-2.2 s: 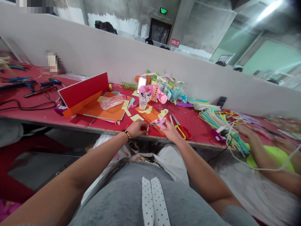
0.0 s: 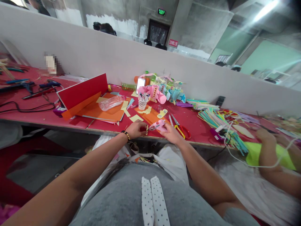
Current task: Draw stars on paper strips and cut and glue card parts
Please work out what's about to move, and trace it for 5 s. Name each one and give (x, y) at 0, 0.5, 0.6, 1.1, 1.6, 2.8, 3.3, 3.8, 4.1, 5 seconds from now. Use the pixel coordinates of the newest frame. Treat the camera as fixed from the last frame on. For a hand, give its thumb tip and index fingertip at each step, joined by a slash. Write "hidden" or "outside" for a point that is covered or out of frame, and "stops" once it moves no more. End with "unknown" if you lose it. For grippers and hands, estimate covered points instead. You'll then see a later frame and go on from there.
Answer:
pink hot glue gun: (159, 125) (159, 126) (159, 126) (160, 128) (171, 126) (176, 126) stops
right hand: (160, 132)/(158, 125) (161, 134)/(159, 128) (161, 134)/(159, 128) (161, 136)/(158, 128) (172, 132)/(172, 129) (176, 132)/(177, 130) stops

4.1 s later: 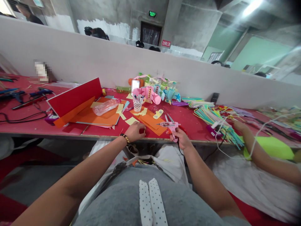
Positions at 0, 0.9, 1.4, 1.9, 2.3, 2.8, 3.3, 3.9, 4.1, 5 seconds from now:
pink hot glue gun: (172, 126) (172, 126) (172, 126) (172, 126) (172, 126) (172, 126) (173, 126) (188, 119) (188, 119) (182, 124)
thin rolled yellow paper tube: hidden (143, 128) (140, 121) (137, 119) (132, 120) (128, 115) (111, 87) (151, 109) (154, 107) (152, 110)
left hand: (145, 134)/(146, 131) (141, 130)/(138, 130) (136, 125)/(137, 123) (139, 123)/(136, 124) (135, 121)/(133, 123) (130, 118)/(127, 120) (115, 98)/(113, 97) (148, 113)/(147, 112) (152, 111)/(151, 110) (129, 119)/(127, 119)
right hand: (172, 132)/(172, 130) (172, 132)/(174, 131) (172, 132)/(173, 131) (172, 132)/(173, 131) (172, 132)/(173, 130) (172, 132)/(173, 131) (172, 132)/(173, 130) (184, 124)/(187, 126) (185, 122)/(187, 125) (182, 125)/(185, 131)

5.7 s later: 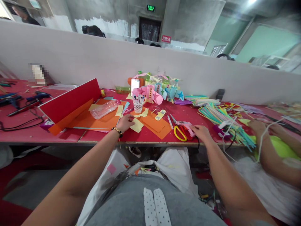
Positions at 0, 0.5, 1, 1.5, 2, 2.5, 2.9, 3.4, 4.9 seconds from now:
pale yellow paper square: (137, 126) (151, 136) (153, 147) (156, 150) (155, 153) (155, 154) (155, 155) (156, 157) (155, 158)
left hand: (136, 123)/(134, 119) (149, 133)/(144, 131) (151, 138)/(150, 138) (153, 140)/(153, 143) (155, 142)/(154, 143) (154, 143)/(154, 143) (153, 145)/(153, 145) (154, 145)/(154, 147) (154, 145)/(153, 148)
right hand: (190, 125)/(191, 130) (161, 133)/(159, 134) (158, 140)/(155, 138) (160, 143)/(156, 141) (160, 145)/(156, 143) (157, 143)/(155, 143) (155, 145)/(153, 146) (156, 145)/(155, 148) (155, 146)/(154, 149)

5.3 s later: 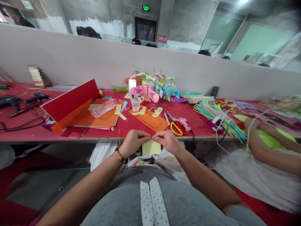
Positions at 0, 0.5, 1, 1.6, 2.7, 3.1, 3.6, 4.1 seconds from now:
pale yellow paper square: (151, 148) (152, 145) (152, 143) stops
right hand: (152, 138)/(151, 141) (152, 136)/(153, 137) stops

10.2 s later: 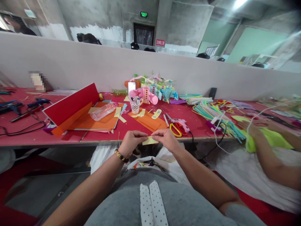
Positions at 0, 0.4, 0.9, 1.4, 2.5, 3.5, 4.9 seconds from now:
pale yellow paper square: (150, 141) (150, 142) (149, 143) (149, 143) (144, 138) (139, 134) (139, 133)
left hand: (150, 138)/(148, 136) (150, 140)/(150, 138) (149, 142)/(148, 143) (150, 142)/(148, 144) (146, 138)/(144, 140) (134, 139)/(140, 136) (136, 135)/(140, 133)
right hand: (151, 137)/(151, 136) (152, 139)/(151, 138) (151, 141)/(149, 139) (151, 140)/(150, 137) (146, 134)/(146, 132) (138, 133)/(135, 130) (142, 143)/(137, 138)

